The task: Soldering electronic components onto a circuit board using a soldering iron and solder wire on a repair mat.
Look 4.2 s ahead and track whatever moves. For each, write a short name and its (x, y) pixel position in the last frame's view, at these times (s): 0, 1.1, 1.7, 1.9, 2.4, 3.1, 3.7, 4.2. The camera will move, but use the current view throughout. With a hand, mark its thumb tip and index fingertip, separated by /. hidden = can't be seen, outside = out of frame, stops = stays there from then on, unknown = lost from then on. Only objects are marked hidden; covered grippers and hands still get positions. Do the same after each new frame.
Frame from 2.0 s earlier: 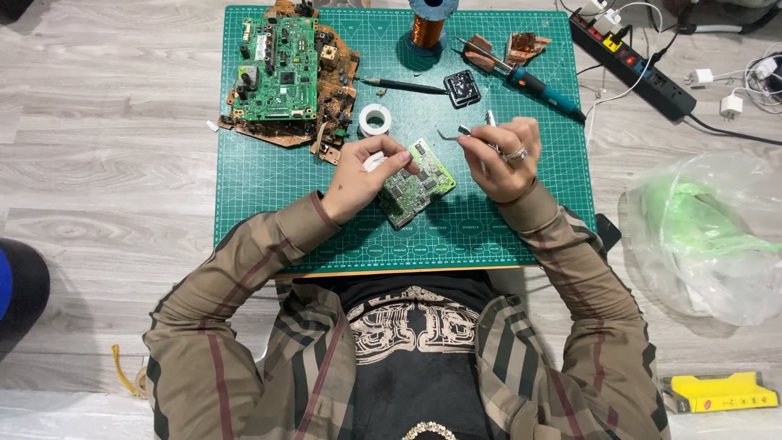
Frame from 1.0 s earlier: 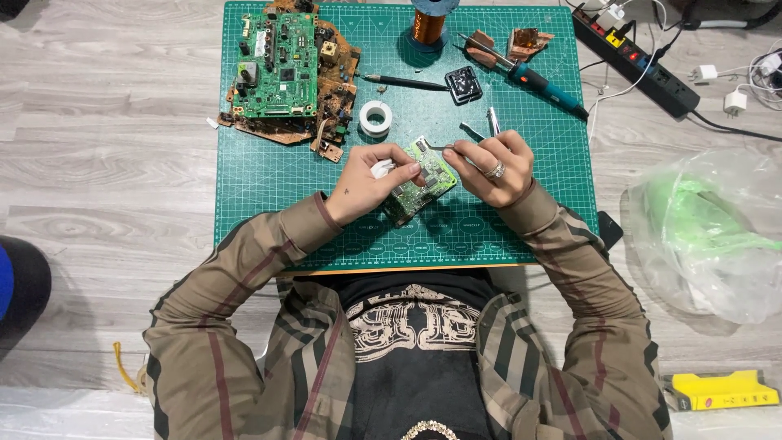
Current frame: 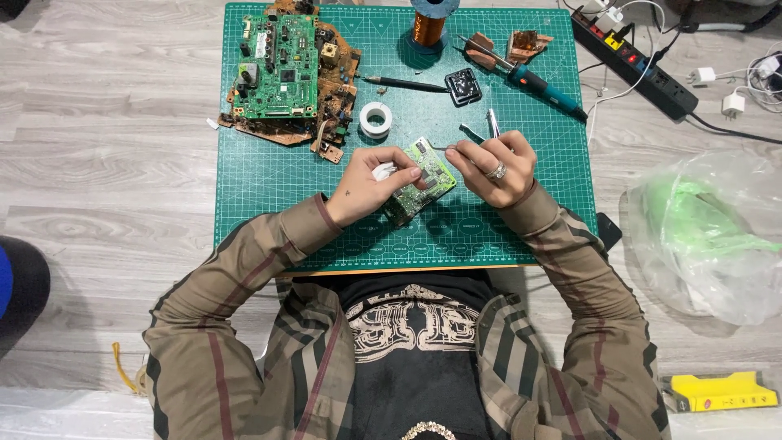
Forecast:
curved dark tweezers: (463, 154) (462, 156) (464, 148) (461, 137) (452, 149) (452, 152) (452, 152) (459, 148)
right hand: (454, 145)/(449, 151) (451, 146)/(447, 153) (460, 138)/(450, 143) (468, 135)/(451, 134) (448, 145)/(447, 141) (447, 149)/(444, 145) (450, 148)/(446, 145) (455, 147)/(452, 140)

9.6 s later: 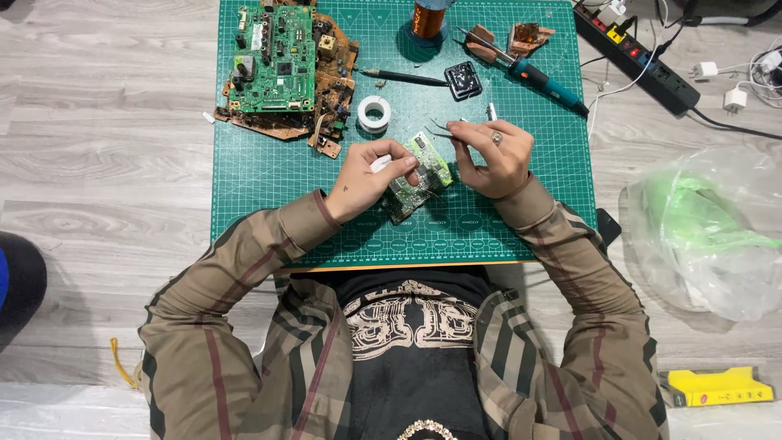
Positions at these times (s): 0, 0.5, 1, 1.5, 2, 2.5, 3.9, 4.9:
curved dark tweezers: (459, 136) (458, 136) (463, 123) (477, 105) (488, 106) (511, 97) (505, 97) (503, 98)
crumpled white tissue: (380, 163) (381, 164) (381, 164) (355, 139) (331, 119) hidden hidden hidden
left hand: (417, 160)/(420, 171) (418, 161)/(420, 173) (418, 162)/(421, 173) (386, 123)/(391, 132) (357, 99)/(362, 103) (363, 120)/(363, 119) (369, 136)/(369, 136) (366, 122)/(369, 128)
right hand: (457, 131)/(448, 126) (456, 130)/(448, 126) (465, 119)/(458, 110) (479, 103)/(472, 97) (480, 103)/(474, 95) (519, 108)/(518, 95) (509, 106)/(505, 97) (506, 108)/(503, 98)

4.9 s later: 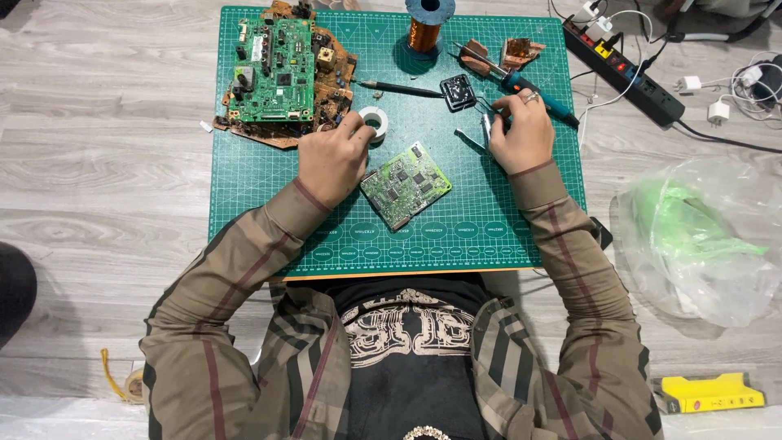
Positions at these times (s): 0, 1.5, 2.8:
left hand: (365, 131)/(367, 136) (363, 148)/(361, 145) (361, 149)/(358, 137)

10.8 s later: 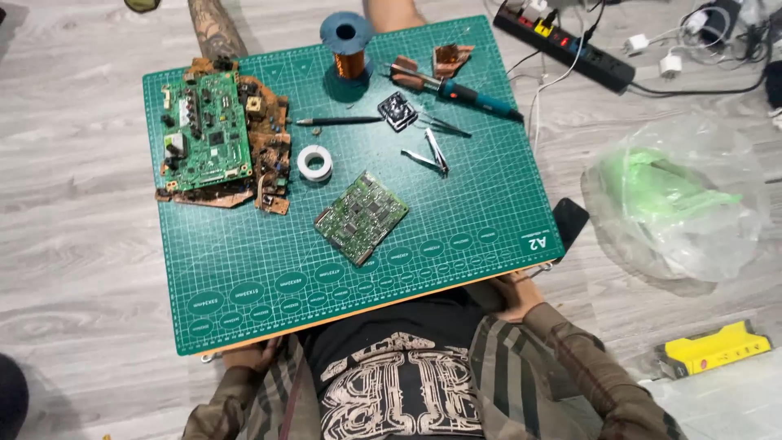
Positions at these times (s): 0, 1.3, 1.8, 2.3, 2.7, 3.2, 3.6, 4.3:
small green circuit board: (362, 218) (362, 218) (362, 218) (362, 218) (348, 212) stops
teal soldering iron: (458, 93) (458, 93) (458, 93) (458, 93) (449, 83) (446, 94) (486, 67) (496, 86)
left hand: (276, 337)/(260, 318) (270, 392)/(271, 384) (273, 377)/(278, 379) (296, 287)/(295, 277) (349, 252)/(308, 208) (303, 164)/(279, 150) (301, 159)/(288, 151) (326, 194)/(306, 190)
right hand: (493, 318)/(487, 276) (491, 273)/(489, 272) (473, 289)/(468, 270) (489, 105)/(482, 73) (465, 102)/(470, 76) (460, 108)/(457, 95) (496, 84)/(503, 62) (515, 75)/(522, 68)

